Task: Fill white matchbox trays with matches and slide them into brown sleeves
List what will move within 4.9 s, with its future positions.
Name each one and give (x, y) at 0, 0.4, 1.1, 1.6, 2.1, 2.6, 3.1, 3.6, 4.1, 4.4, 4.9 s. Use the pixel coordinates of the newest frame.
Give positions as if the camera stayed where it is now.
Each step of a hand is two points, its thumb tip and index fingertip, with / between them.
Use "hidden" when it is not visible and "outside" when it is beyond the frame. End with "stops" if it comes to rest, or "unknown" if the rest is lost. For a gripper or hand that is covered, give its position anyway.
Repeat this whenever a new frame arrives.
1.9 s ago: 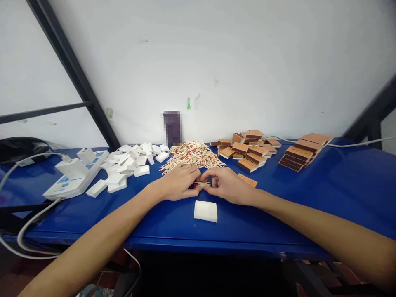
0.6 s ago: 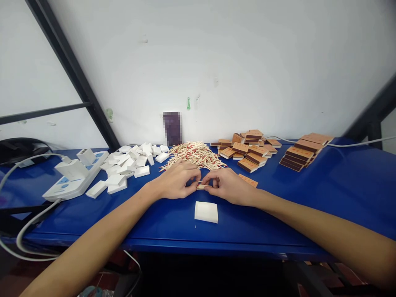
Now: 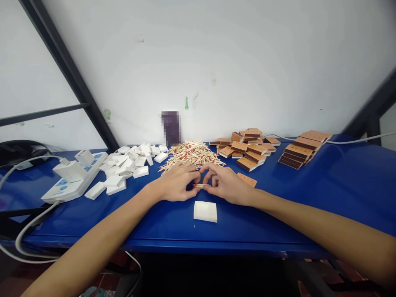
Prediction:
white matchbox tray: (205, 211) (205, 211) (205, 211) (205, 211) (205, 211) (205, 211) (205, 211) (202, 209) (205, 207) (204, 207) (199, 203)
bunch of red-tipped matches: (200, 186) (204, 185) (202, 185) (205, 185) (206, 183) (204, 206) (205, 208) (202, 212) (205, 210) (206, 211) (200, 207)
left hand: (199, 188)/(196, 186) (200, 188)/(199, 187) (202, 188)/(199, 187) (201, 188)/(197, 188) (201, 186)/(196, 186) (200, 212)/(196, 210) (199, 177)/(194, 176) (197, 178)/(193, 179) (195, 179)/(193, 180) (196, 180)/(197, 182) (201, 188)/(204, 187)
right hand: (203, 187)/(200, 175) (207, 186)/(203, 179) (205, 186)/(205, 189) (207, 187)/(206, 189) (209, 185)/(207, 186) (210, 209)/(210, 212) (210, 214)/(206, 213) (210, 217)/(209, 220) (208, 215)/(203, 217) (208, 216)/(198, 215) (209, 210)/(204, 214)

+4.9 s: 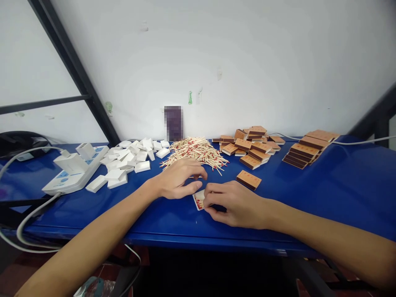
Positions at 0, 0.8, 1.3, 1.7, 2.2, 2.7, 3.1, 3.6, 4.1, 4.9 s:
white matchbox tray: (201, 200) (205, 190) (213, 203) (217, 207) (219, 206) stops
bunch of red-tipped matches: (201, 203) (204, 192) (211, 207) (214, 212) (216, 208) (218, 207) stops
left hand: (204, 184)/(206, 184) (200, 195)/(203, 185) (205, 212)/(204, 201) (209, 218)/(208, 206) (213, 210)/(210, 197) stops
right hand: (210, 207)/(205, 210) (212, 199)/(208, 200) (211, 210)/(212, 195) (220, 217)/(218, 198) (218, 215)/(207, 196) (217, 210)/(215, 202) (221, 214)/(219, 202) (220, 211)/(216, 203) (224, 211)/(217, 201) (223, 209)/(211, 200)

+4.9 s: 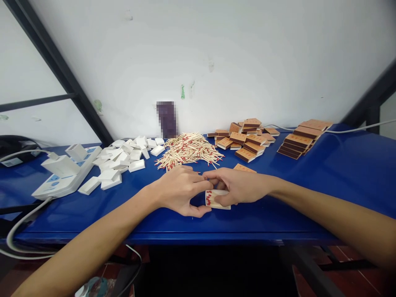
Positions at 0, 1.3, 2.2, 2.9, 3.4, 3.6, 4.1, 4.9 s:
white matchbox tray: (217, 199) (212, 199) (207, 201) stops
bunch of red-tipped matches: (214, 200) (211, 199) (207, 203) (207, 203) (207, 203) (207, 203) (207, 203) (204, 199)
single red-tipped match: hidden hidden (192, 174) (194, 173) (198, 163) (204, 162) hidden hidden
left hand: (211, 208)/(207, 192) (204, 202)/(195, 199) (181, 168)/(182, 171) (189, 171)/(187, 175) (191, 162)/(191, 167) (199, 163)/(199, 168) (184, 153)/(183, 156) (216, 210)/(201, 192)
right hand: (219, 204)/(207, 196) (211, 202)/(191, 178) (208, 176)/(206, 175) (212, 183)/(215, 184) (216, 191)/(222, 193) (209, 167)/(207, 164) (211, 183)/(210, 185) (237, 175)/(236, 168)

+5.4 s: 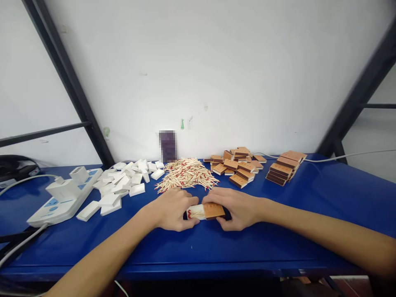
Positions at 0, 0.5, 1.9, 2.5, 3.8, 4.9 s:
white matchbox tray: (197, 212) (197, 210) (202, 221) (202, 221) (202, 221) (203, 226)
brown matchbox sleeve: (214, 210) (214, 209) (243, 213) stops
bunch of red-tipped matches: (196, 214) (196, 210) (201, 223) (201, 223) (201, 223) (203, 228)
left hand: (196, 221)/(190, 211) (197, 216)/(195, 207) (193, 196)/(197, 191) (200, 192)/(200, 189) (197, 207)/(201, 206) (203, 243)/(198, 221)
right hand: (221, 220)/(205, 209) (219, 219)/(205, 203) (209, 191)/(208, 194) (206, 190)/(204, 192) (212, 197)/(205, 200) (214, 196)/(214, 197)

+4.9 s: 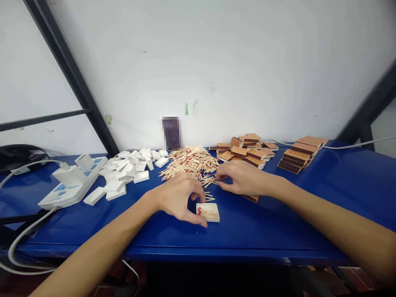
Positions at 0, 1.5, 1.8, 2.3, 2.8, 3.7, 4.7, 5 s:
left hand: (208, 229)/(203, 207) (204, 197)/(200, 192) (203, 200)/(200, 195) (197, 187)/(196, 193) (195, 185)/(194, 190) (194, 186)/(203, 192) (194, 186)/(199, 191) (195, 187)/(204, 191)
right hand: (219, 183)/(220, 184) (213, 186)/(211, 187) (214, 186)/(213, 188) (212, 185)/(214, 189) (210, 184)/(212, 188) (212, 188)/(210, 191) (209, 188)/(210, 193) (208, 191)/(207, 196)

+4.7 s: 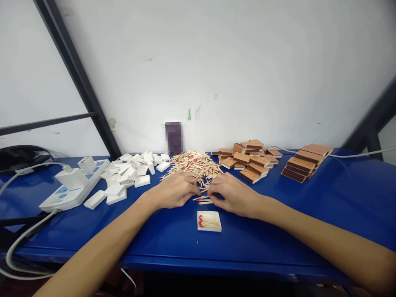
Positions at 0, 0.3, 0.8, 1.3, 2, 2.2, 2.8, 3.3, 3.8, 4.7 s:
right hand: (211, 195)/(212, 200) (209, 198)/(209, 203) (211, 204)/(213, 208) (210, 206)/(212, 211) (211, 202)/(213, 203) (211, 203)/(213, 206) (212, 202)/(212, 207) (211, 202)/(211, 206) (223, 188)/(225, 190) (226, 192)/(230, 195)

